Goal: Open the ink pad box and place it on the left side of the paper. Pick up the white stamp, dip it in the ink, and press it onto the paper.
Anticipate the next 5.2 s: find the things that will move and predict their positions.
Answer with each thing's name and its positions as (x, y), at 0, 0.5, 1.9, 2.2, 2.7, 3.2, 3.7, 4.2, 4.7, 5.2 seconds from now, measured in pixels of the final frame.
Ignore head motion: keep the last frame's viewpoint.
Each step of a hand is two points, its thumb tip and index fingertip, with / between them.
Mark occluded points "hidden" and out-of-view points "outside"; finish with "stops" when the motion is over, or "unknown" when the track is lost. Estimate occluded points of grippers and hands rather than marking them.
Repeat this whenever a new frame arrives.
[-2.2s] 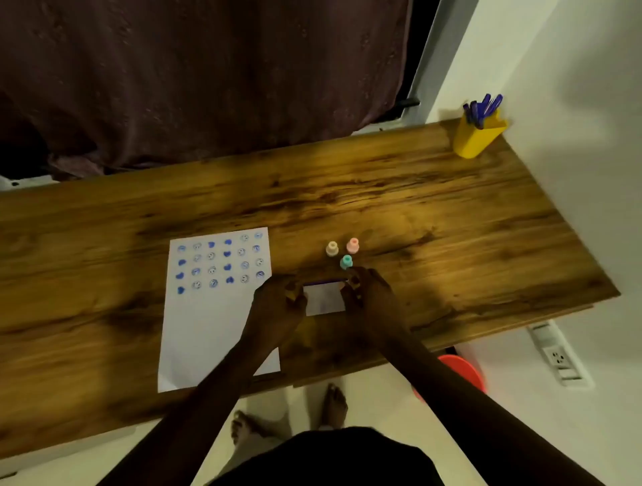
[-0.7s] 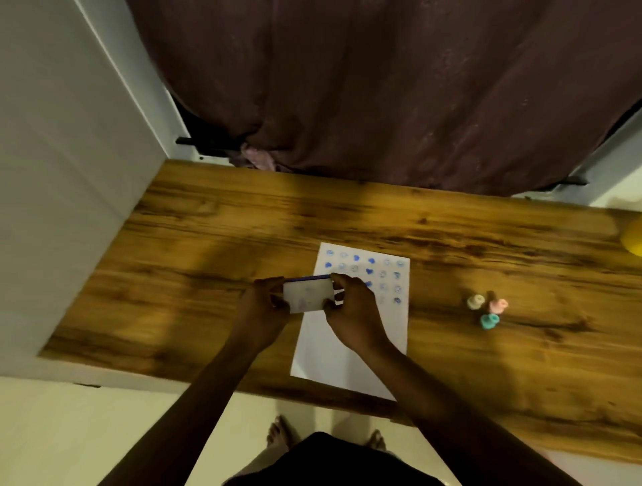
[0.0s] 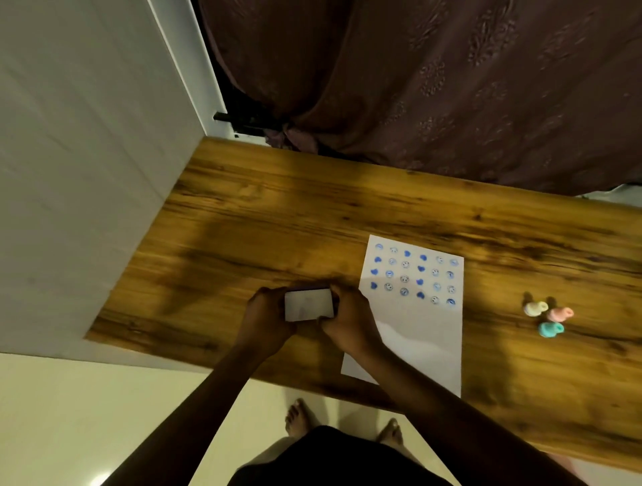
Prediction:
small white stamp: (535, 309) (535, 309) (535, 309) (535, 309) (535, 309) (537, 308) (532, 298) (482, 289) (414, 271) (327, 297)
white stamp cap: hidden hidden hidden hidden hidden hidden hidden (484, 290) (378, 274) (276, 276)
left hand: (296, 325)/(296, 296) (288, 322)/(292, 298) (277, 288)/(284, 291) (285, 274)/(286, 283) (419, 291)/(418, 287) (496, 329)/(497, 324) (502, 321)/(498, 303) (477, 299)/(488, 281) (381, 278)/(379, 271) (278, 282)/(284, 280)
right hand: (317, 316)/(327, 284) (323, 317)/(322, 285) (333, 278)/(329, 277) (341, 270)/(343, 270) (474, 288)/(471, 278) (552, 313)/(551, 297) (548, 301)/(547, 301) (502, 286)/(492, 289) (421, 278)/(417, 264) (327, 298)/(328, 284)

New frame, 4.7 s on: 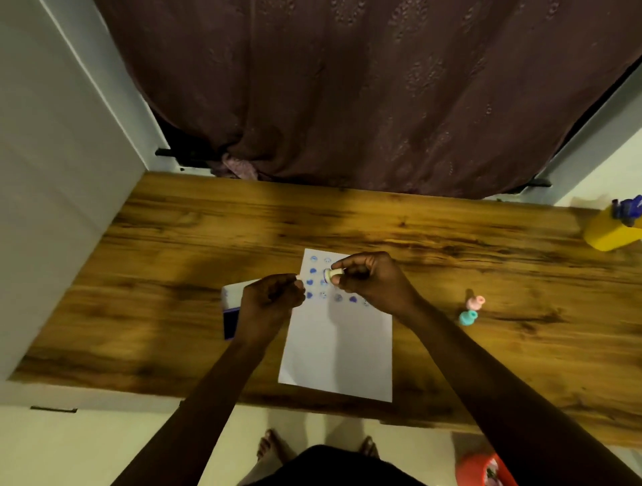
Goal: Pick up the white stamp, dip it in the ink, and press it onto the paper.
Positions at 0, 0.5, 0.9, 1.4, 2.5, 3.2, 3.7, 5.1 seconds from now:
small white stamp: (333, 275) (260, 309) (255, 311) (253, 313) (302, 300) (299, 308) (300, 311) (367, 309)
white stamp cap: (298, 280) (200, 291) (196, 292) (213, 289) (235, 297) (238, 288) (266, 292) (358, 307)
left hand: (300, 283)/(300, 277) (203, 297)/(207, 294) (195, 295)/(201, 292) (211, 293)/(214, 288) (233, 302)/(234, 296) (236, 292)/(239, 288) (263, 299)/(266, 295) (358, 311)/(360, 288)
right hand: (334, 280)/(332, 268) (257, 309)/(260, 296) (253, 321)/(255, 302) (248, 327)/(252, 302) (298, 303)/(306, 295) (295, 309)/(305, 296) (320, 295)/(324, 293) (367, 310)/(366, 305)

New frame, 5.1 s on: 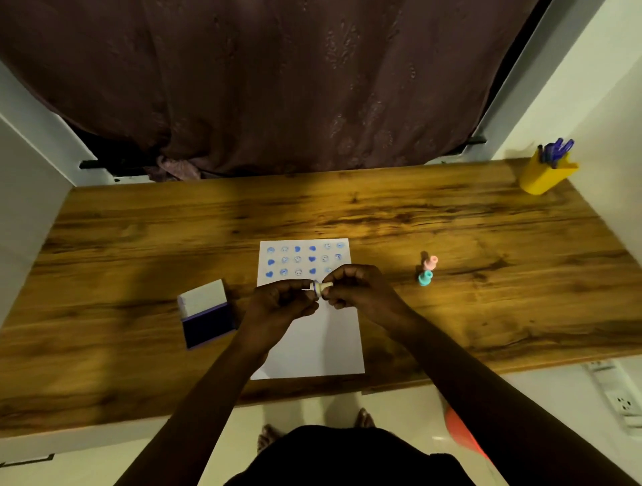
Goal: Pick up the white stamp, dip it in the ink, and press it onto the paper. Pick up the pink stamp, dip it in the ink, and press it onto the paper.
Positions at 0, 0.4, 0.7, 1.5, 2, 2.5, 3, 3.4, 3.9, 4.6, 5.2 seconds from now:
small white stamp: (324, 289) (356, 298) (383, 301) (456, 295) stops
small pink stamp: (430, 263) (430, 263) (430, 263) (430, 263) (430, 263) (429, 254) (355, 268) (301, 277) (221, 312) (229, 296) (235, 283)
white stamp cap: (313, 289) (349, 297) (377, 300) hidden hidden hidden hidden hidden hidden hidden hidden
pink stamp cap: hidden hidden hidden hidden hidden hidden (350, 269) (278, 289) (164, 330) (157, 312) (177, 303)
left hand: (315, 293)/(311, 269) (348, 304)/(350, 280) (379, 307)/(380, 278) (403, 304)/(403, 294) (401, 298)/(400, 290) (386, 296)/(389, 286) (353, 279)/(345, 254) (280, 296)/(278, 285) (167, 337)/(169, 330) (158, 317)/(161, 309) (179, 311)/(180, 303)
right hand: (324, 290)/(323, 285) (358, 297)/(355, 298) (387, 297)/(383, 300) (454, 294)/(460, 295) (448, 268)/(457, 263) (428, 253)/(435, 254) (358, 259)/(354, 264) (303, 282)/(296, 270) (216, 313)/(221, 307) (218, 327)/(211, 306) (233, 285)/(243, 286)

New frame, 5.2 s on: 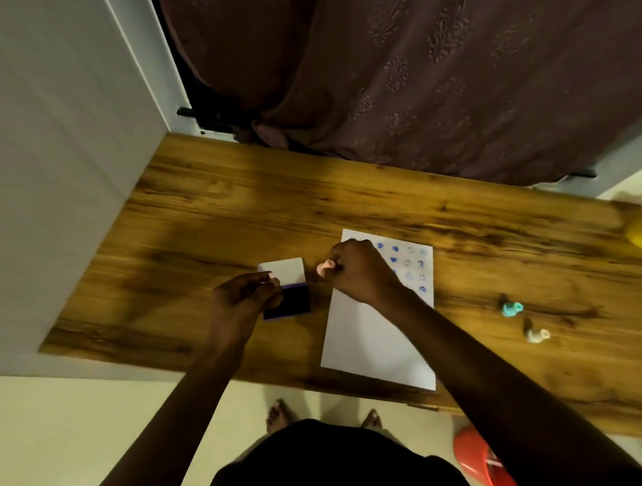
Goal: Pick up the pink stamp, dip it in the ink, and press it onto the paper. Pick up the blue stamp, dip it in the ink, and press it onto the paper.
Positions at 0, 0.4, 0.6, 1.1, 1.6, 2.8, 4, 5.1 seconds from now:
small pink stamp: (325, 268) (368, 288) (364, 288) (362, 290) (372, 276) (474, 320) (561, 338) (560, 339)
small teal-blue stamp: (512, 309) (512, 309) (512, 309) (512, 309) (512, 309) (512, 309) (512, 309) (489, 288)
pink stamp cap: (272, 276) (288, 279) (291, 278) (303, 277) (313, 276) (473, 318) hidden hidden
left hand: (274, 284)/(273, 276) (290, 289)/(286, 278) (292, 287)/(290, 277) (303, 285)/(299, 274) (314, 286)/(314, 276) (468, 331)/(484, 304) (523, 326)/(523, 312) (483, 305)/(479, 279)
right hand: (325, 270)/(334, 273) (363, 287)/(369, 281) (359, 289)/(364, 279) (355, 299)/(363, 285) (367, 275)/(374, 271) (483, 318)/(476, 322) (565, 341)/(563, 334) (505, 283)/(501, 287)

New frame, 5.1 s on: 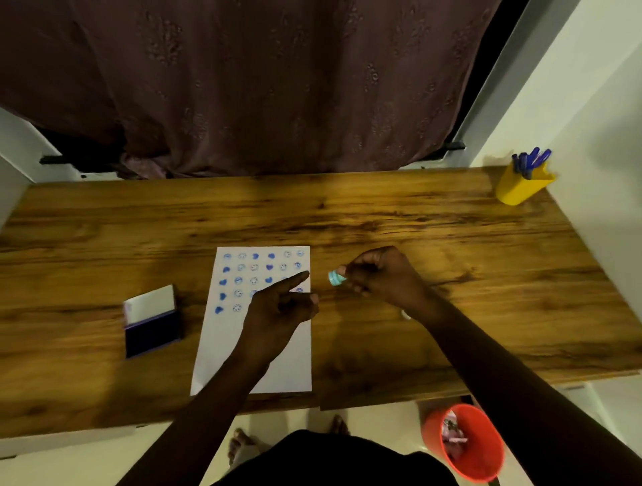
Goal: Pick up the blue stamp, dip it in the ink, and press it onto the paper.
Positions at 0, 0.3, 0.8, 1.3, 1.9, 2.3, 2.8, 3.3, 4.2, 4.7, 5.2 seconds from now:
small teal-blue stamp: (338, 277) (291, 291) (224, 294) (157, 325) (169, 331) (165, 329) (232, 289) (251, 302) (253, 302) (253, 301) (275, 310)
teal-blue stamp cap: (333, 279) (283, 292) (173, 306) (72, 342) (76, 334) (90, 325) (131, 316) (149, 313) (158, 306) (222, 310) (259, 311)
left hand: (318, 296)/(311, 271) (283, 301)/(276, 271) (178, 315)/(174, 303) (71, 351)/(74, 341) (77, 340)/(81, 332) (91, 333)/(95, 323) (129, 328)/(133, 314) (147, 324)/(149, 310) (162, 314)/(156, 301) (218, 315)/(221, 290) (259, 321)/(256, 300)
right hand: (342, 269)/(346, 274) (294, 283)/(294, 284) (220, 298)/(220, 284) (145, 329)/(156, 317) (164, 345)/(164, 325) (158, 338)/(160, 312) (219, 293)/(230, 289) (240, 305)/(249, 296) (242, 305)/(251, 291) (245, 306)/(248, 294) (274, 317)/(274, 298)

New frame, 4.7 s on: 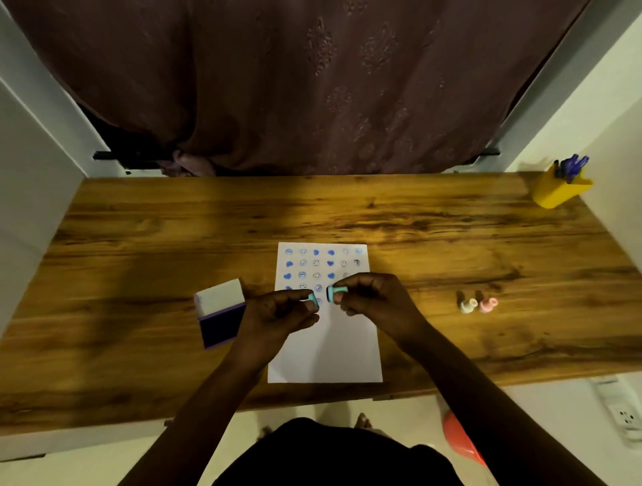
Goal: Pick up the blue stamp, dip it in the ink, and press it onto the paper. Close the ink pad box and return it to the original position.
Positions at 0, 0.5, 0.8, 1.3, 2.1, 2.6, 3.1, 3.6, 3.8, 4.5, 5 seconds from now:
small teal-blue stamp: (336, 293) (362, 301) (387, 308) (463, 322) (493, 320) (485, 322) stops
teal-blue stamp cap: (313, 300) (355, 301) (383, 308) hidden hidden hidden hidden hidden hidden hidden hidden
left hand: (312, 305)/(309, 281) (352, 311)/(356, 289) (381, 317)/(386, 292) (432, 330)/(432, 313) (431, 323)/(431, 312) (355, 300)/(356, 289) (235, 319)/(233, 312) (186, 324)/(194, 317) (191, 321)/(197, 319) (192, 320)/(201, 309) (193, 321)/(192, 302)
right hand: (336, 296)/(334, 285) (366, 307)/(361, 290) (394, 310)/(387, 303) (467, 323)/(470, 320) (487, 315)/(492, 303) (402, 276)/(402, 279) (293, 286)/(294, 289) (244, 289)/(249, 286) (243, 295)/(243, 290) (243, 296)/(243, 290) (246, 303)/(245, 292)

